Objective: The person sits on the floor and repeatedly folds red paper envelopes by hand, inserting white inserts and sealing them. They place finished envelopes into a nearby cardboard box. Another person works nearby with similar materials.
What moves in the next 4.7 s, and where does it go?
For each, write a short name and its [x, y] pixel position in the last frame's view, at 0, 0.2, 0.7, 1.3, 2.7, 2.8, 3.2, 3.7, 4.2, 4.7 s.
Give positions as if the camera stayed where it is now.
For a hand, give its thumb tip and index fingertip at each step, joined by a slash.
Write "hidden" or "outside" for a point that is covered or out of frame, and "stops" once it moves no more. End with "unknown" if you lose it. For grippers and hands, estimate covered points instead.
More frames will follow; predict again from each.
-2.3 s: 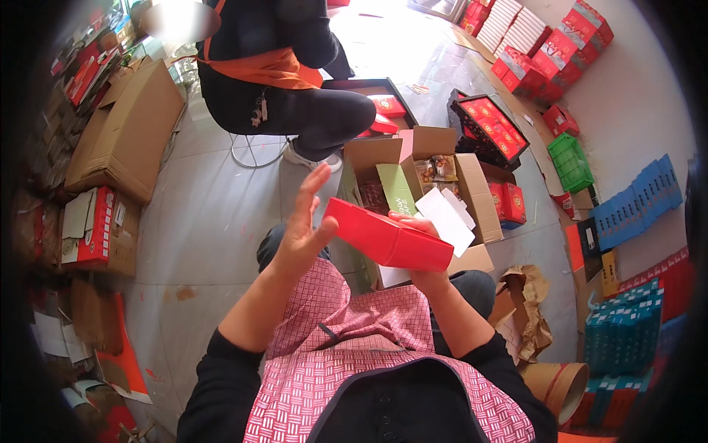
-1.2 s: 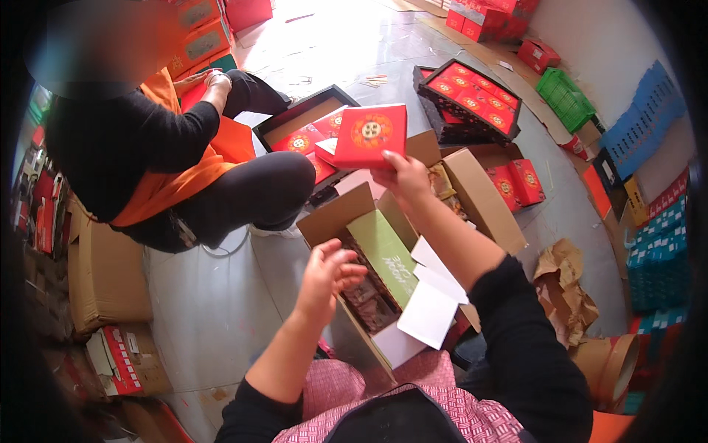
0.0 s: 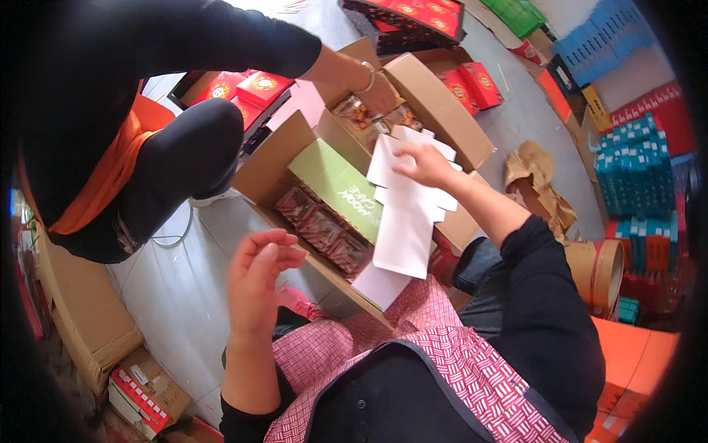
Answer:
red and white folding box blank: [407, 199] [413, 199] [413, 199] [413, 199] [403, 188] [407, 187] [405, 180] [469, 192] [493, 342] [478, 356]
left hand: [270, 246]/[282, 235] [286, 247]/[296, 239] [320, 281]/[325, 276] [350, 243]/[353, 244] [372, 218]/[375, 222] [379, 216]/[380, 219] [391, 226]/[386, 205] [438, 222]/[442, 210] [475, 360]/[467, 355] [463, 352]/[459, 349]
right hand: [390, 174]/[393, 156] [411, 255]/[413, 225] [397, 265]/[395, 231] [396, 265]/[386, 230] [381, 254]/[385, 239] [380, 254]/[384, 242] [391, 231]/[395, 230] [438, 259]/[427, 251] [524, 288]/[489, 296] [490, 331]/[469, 320]

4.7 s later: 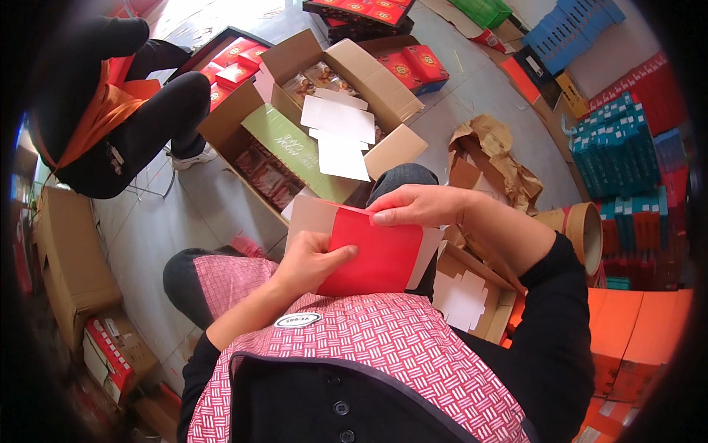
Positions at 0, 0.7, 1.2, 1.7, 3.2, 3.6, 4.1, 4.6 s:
red and white folding box blank: [368, 250] [368, 248] [363, 256] [360, 257] [384, 239] [386, 239] [390, 238] [396, 247]
left hand: [354, 247]/[356, 251] [360, 251]/[342, 227] [352, 256]/[336, 232] [347, 240]/[352, 237] [350, 196]/[360, 192] [350, 200]/[356, 189] [354, 202]/[358, 193] [367, 216]/[368, 206]
right hand: [373, 217]/[365, 221] [375, 208]/[352, 196] [372, 228]/[349, 216] [373, 236]/[350, 222] [424, 209]/[420, 195] [428, 208]/[432, 188] [430, 207]/[428, 202] [395, 210]/[387, 205]

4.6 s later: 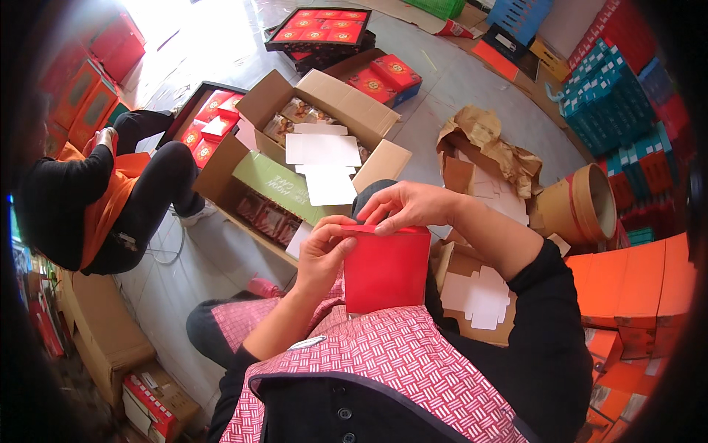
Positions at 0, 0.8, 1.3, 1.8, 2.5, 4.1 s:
red and white folding box blank: [386, 267] [385, 272] [394, 270] [390, 273] [394, 268] [296, 270]
left hand: [354, 243]/[353, 234] [355, 243]/[355, 233] [391, 247]/[391, 231] [403, 240]/[402, 233] [408, 240]/[408, 233] [279, 250]/[271, 211]
right hand: [377, 232]/[371, 228] [379, 237]/[365, 231] [410, 225]/[402, 220] [421, 221]/[411, 220] [425, 243]/[421, 232] [274, 227]/[274, 210]

